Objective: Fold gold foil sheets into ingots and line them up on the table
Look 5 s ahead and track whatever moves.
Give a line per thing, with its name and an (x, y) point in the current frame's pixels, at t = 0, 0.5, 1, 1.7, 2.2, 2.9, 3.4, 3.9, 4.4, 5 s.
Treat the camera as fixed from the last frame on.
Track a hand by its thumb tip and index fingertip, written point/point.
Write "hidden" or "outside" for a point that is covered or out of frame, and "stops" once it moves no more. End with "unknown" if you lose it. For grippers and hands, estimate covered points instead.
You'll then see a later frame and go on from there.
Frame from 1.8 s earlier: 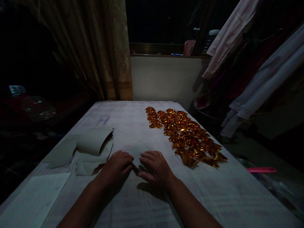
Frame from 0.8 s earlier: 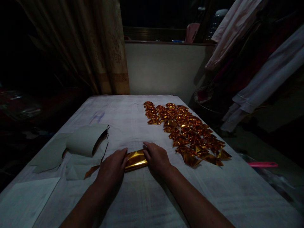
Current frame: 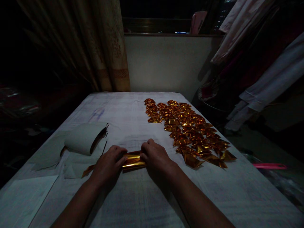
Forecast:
gold foil sheet with pale backing: (133, 161) (134, 161) (137, 161) stops
left hand: (126, 156)/(127, 153) (128, 156)/(129, 151) (130, 155)/(129, 157) (131, 153)/(130, 156) (131, 153)/(130, 157) (132, 153)/(130, 156) (131, 153)/(132, 155) (132, 155)/(133, 155) stops
right hand: (142, 153)/(141, 151) (142, 156)/(142, 152) (143, 156)/(141, 148) (144, 152)/(145, 153) (144, 152)/(146, 152) (146, 152)/(146, 153) (148, 150)/(147, 153) (149, 152)/(148, 151) (140, 155)/(138, 159) (145, 168)/(142, 171)

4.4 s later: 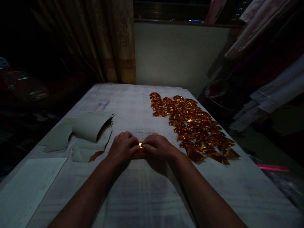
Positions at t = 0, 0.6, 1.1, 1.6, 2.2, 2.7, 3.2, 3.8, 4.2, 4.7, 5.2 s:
left hand: (137, 147)/(138, 146) (137, 146)/(137, 145) (137, 146)/(137, 145) (137, 146)/(137, 145) (142, 150)/(137, 147) (137, 156)/(137, 145) (129, 155)/(132, 144) (129, 155)/(132, 143) (136, 154)/(141, 143) stops
right hand: (144, 146)/(141, 149) (148, 158)/(144, 161) (144, 158)/(140, 151) (139, 180)/(140, 157) (145, 179)/(149, 158) (145, 178)/(148, 158) (149, 175)/(149, 158) (140, 152)/(141, 139) (145, 151)/(146, 139) (145, 152)/(146, 140) (153, 121)/(155, 116)

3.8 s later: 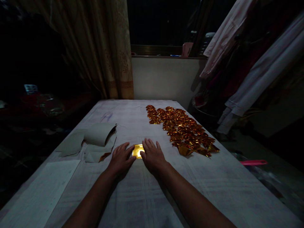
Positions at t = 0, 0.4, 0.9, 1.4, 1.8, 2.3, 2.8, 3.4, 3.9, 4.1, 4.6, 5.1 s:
gold foil sheet with pale backing: (138, 151) (144, 151) (144, 150) (143, 148) stops
left hand: (132, 157)/(134, 147) (138, 154)/(141, 145) stops
right hand: (140, 152)/(141, 142) (145, 152)/(145, 142) (145, 152)/(145, 143) (150, 128)/(151, 124) (150, 127)/(152, 122) (149, 125)/(151, 120) (149, 123)/(151, 119) (149, 120)/(149, 116) (150, 120)/(149, 115) (151, 118)/(149, 115) (150, 117)/(149, 113) (147, 125)/(145, 122)

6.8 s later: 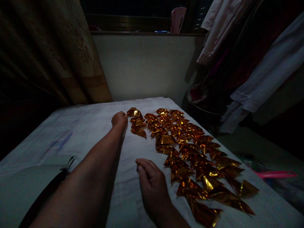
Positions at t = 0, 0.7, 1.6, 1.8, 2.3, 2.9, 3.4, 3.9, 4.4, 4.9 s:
folded gold foil ingot: (137, 118) (137, 118) (137, 118) (137, 118) (137, 118) (137, 114) (141, 113) stops
left hand: (127, 117)/(124, 115) (132, 118)/(138, 112) (134, 115)/(132, 114) (134, 114)/(133, 114) (130, 119)/(131, 118) (131, 116)/(130, 116) (132, 121)/(129, 126) (133, 122)/(133, 123) (134, 118)/(133, 118) (136, 128)/(137, 123)

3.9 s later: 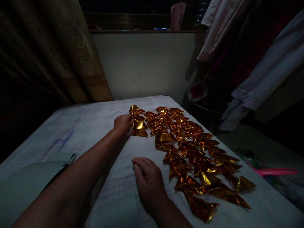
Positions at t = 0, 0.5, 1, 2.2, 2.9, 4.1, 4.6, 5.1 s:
gold foil sheet with pale backing: (117, 212) (117, 212) (117, 212) (117, 212) (117, 212) (117, 212) (117, 212) (125, 216)
folded gold foil ingot: (140, 133) (140, 133) (140, 133) (140, 133) (141, 129) (138, 126) stops
left hand: (133, 120)/(132, 121) (134, 116)/(133, 116) (135, 126)/(137, 121) (135, 122)/(135, 120) (134, 126)/(135, 126) (127, 123)/(122, 131) (99, 173)/(92, 189) outside
right hand: (137, 166)/(129, 162) (138, 165)/(129, 162) (137, 166)/(129, 162) (137, 166)/(130, 162) (137, 166)/(130, 162) (137, 166)/(130, 162) (136, 167)/(130, 163) outside/(128, 227)

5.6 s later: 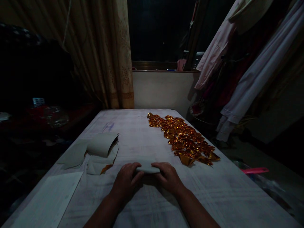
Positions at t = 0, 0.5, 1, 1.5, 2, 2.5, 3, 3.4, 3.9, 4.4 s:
left hand: (141, 172)/(141, 167) (139, 171)/(137, 154) (149, 184)/(150, 167) (147, 182)/(148, 167) (148, 189)/(147, 167) (149, 190)/(147, 169) (146, 193)/(147, 173) (140, 191)/(141, 175) (139, 191)/(141, 176) (148, 182)/(152, 173)
right hand: (157, 173)/(150, 165) (155, 160)/(153, 167) (155, 159)/(153, 158) (154, 170)/(149, 165) (147, 176)/(144, 163) (147, 185)/(145, 167) (148, 188)/(147, 170) (155, 186)/(154, 169) (150, 187)/(148, 171) (154, 186)/(153, 169)

